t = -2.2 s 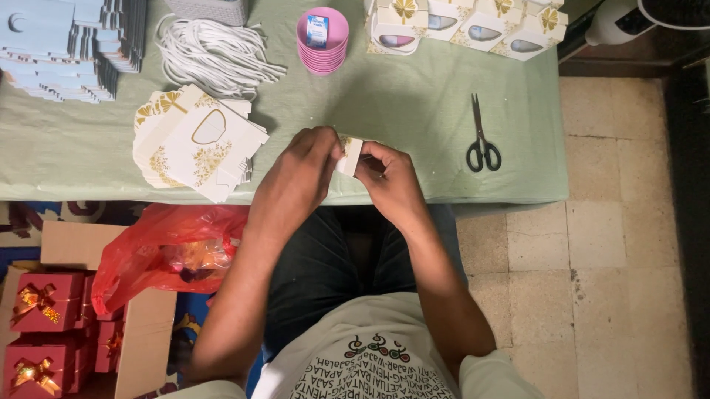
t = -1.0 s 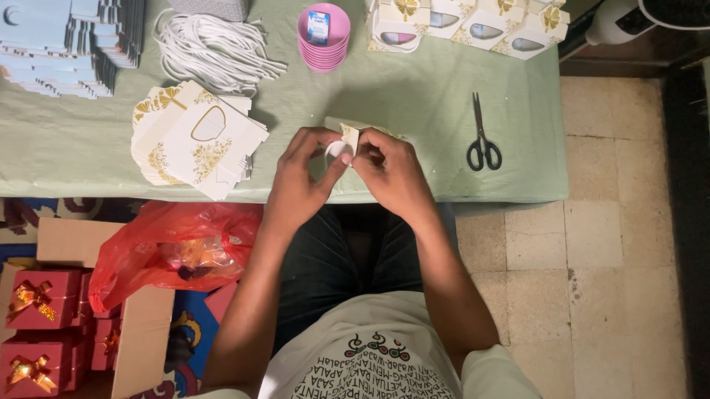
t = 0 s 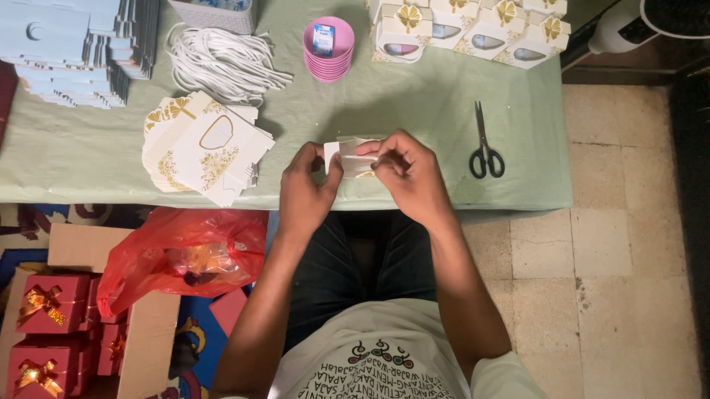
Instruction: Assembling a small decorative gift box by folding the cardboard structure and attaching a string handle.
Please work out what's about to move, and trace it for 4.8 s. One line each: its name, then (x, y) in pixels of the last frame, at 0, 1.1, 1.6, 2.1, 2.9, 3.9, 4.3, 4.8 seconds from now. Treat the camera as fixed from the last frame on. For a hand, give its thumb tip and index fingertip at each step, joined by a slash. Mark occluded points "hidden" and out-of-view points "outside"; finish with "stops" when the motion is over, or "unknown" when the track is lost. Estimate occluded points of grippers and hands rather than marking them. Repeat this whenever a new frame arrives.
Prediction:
white and gold gift box: (354, 154) (372, 147) (373, 145) (367, 142) (370, 138) (364, 135) stops
white string handle: (359, 157) (349, 163) (329, 152) (324, 150) (326, 144) stops
left hand: (335, 156)/(329, 161) (356, 171)/(358, 166) (357, 177)/(355, 175) (354, 182)/(355, 175) (343, 181)/(340, 182) (346, 183)/(339, 186) (351, 188)/(348, 183) (341, 181)/(342, 179)
right hand: (378, 163)/(379, 163) (366, 174)/(363, 170) (363, 176)/(358, 171) (360, 178)/(354, 174) (354, 181)/(350, 171) (352, 182)/(356, 175) (356, 179)/(364, 171) (352, 181)/(352, 172)

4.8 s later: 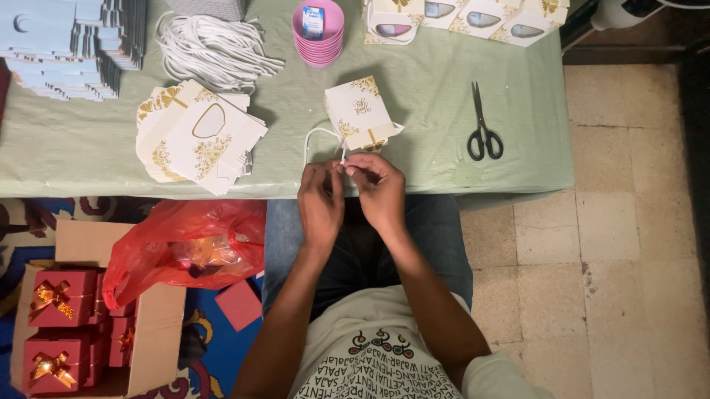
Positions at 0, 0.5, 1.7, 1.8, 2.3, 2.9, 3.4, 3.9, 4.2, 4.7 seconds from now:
white string handle: (317, 130) (318, 130) (316, 129) (315, 129) (321, 130) (318, 133) (305, 127) (315, 165) (329, 172) (310, 138)
left hand: (337, 166)/(337, 165) (335, 162)/(340, 160) (344, 163)/(347, 157) (345, 162)/(348, 156) (349, 162)/(351, 156) (343, 160)/(341, 159) (311, 171)/(304, 162) (292, 201)/(287, 190) (334, 217)/(326, 196) (350, 157)/(353, 155)
right hand: (348, 166)/(348, 157) (343, 162)/(343, 154) (352, 159)/(348, 152) (352, 157)/(349, 151) (360, 157)/(355, 155) (363, 156)/(358, 154) (375, 147)/(388, 128) (401, 118)/(393, 99) (394, 110)/(396, 95) (398, 138)/(407, 152)

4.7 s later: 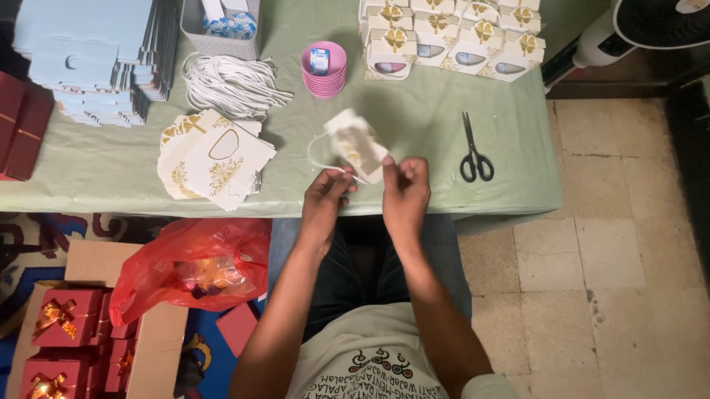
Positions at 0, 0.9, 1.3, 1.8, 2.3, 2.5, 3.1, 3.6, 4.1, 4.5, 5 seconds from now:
white and gold gift box: (357, 145) (383, 136) (379, 137) (373, 130) (372, 148) (368, 152) (365, 148) (362, 147) (359, 145) (355, 146) (355, 149)
white string handle: (314, 158) (354, 156) (351, 144) (376, 185) (388, 172) (380, 173) (375, 178) (374, 179) (376, 187) stops
left hand: (350, 176)/(353, 174) (375, 187)/(373, 178) (375, 182)/(371, 177) (367, 160)/(363, 162) (364, 166)/(365, 164) (362, 171)/(363, 167) (346, 171)/(351, 165) (348, 168)/(352, 163) (348, 167)/(352, 160) (347, 163)/(349, 161) (356, 167)/(355, 169)
right hand: (393, 159)/(402, 172) (382, 183)/(392, 172) (387, 186)/(390, 186) (384, 181)/(385, 171) (378, 172)/(384, 160) (371, 172)/(377, 162) (363, 177)/(370, 166) (363, 178)/(369, 166) (362, 178)/(368, 162) (355, 180)/(365, 162) (359, 183)/(366, 165)

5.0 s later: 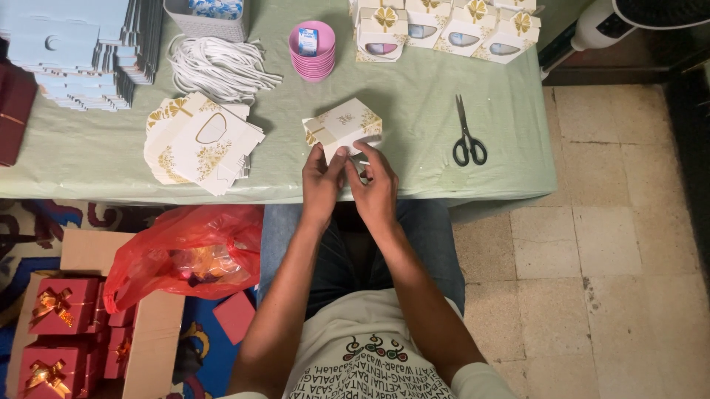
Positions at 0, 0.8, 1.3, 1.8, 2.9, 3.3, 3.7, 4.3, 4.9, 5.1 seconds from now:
white string handle: (363, 171) (360, 173) (358, 170) (357, 161) (358, 170) (358, 173) (360, 163) (370, 162) (372, 154) (373, 150)
left hand: (343, 146)/(343, 148) (338, 147)/(334, 142) (338, 147)/(339, 149) (346, 147)/(349, 150) (335, 148)/(353, 161) (345, 157)/(357, 157) (362, 158)/(364, 155) (357, 149)/(350, 153) (352, 156)/(350, 156) (361, 151)/(353, 152)
right hand: (348, 163)/(355, 143) (345, 163)/(348, 146) (345, 164)/(345, 155) (361, 157)/(361, 149) (365, 153)/(367, 147) (370, 155)/(372, 152) (369, 155)/(368, 153) (354, 155)/(370, 146) (363, 153)/(370, 146) (368, 147)/(373, 145)

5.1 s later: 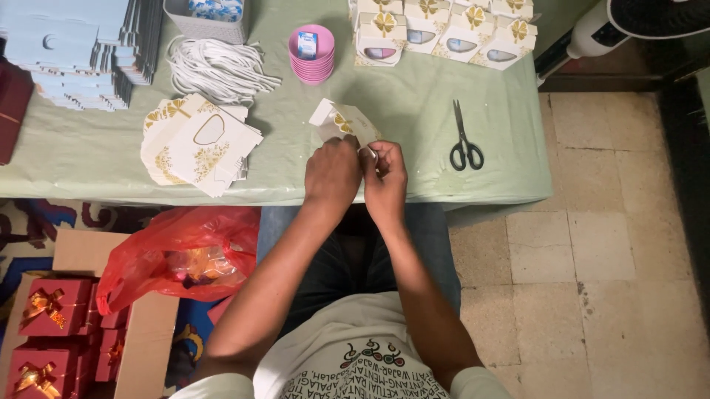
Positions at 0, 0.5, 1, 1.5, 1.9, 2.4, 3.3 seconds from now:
white and gold gift box: (345, 125) (351, 121) (348, 111) (345, 113) (356, 127) stops
white string handle: (372, 153) (376, 139) (383, 144) (327, 120) (330, 133) (331, 141) (334, 139)
left hand: (359, 154)/(351, 154) (354, 138)/(355, 129) (366, 144)/(366, 125) (359, 152)/(364, 136) (331, 148)/(321, 136) (342, 153)/(351, 159) (355, 150)/(337, 143)
right hand: (367, 150)/(372, 148) (370, 143)/(378, 139) (379, 144)/(386, 140) (365, 152)/(366, 132) (369, 144)/(375, 139) (365, 142)/(374, 137) (376, 141)/(381, 144)

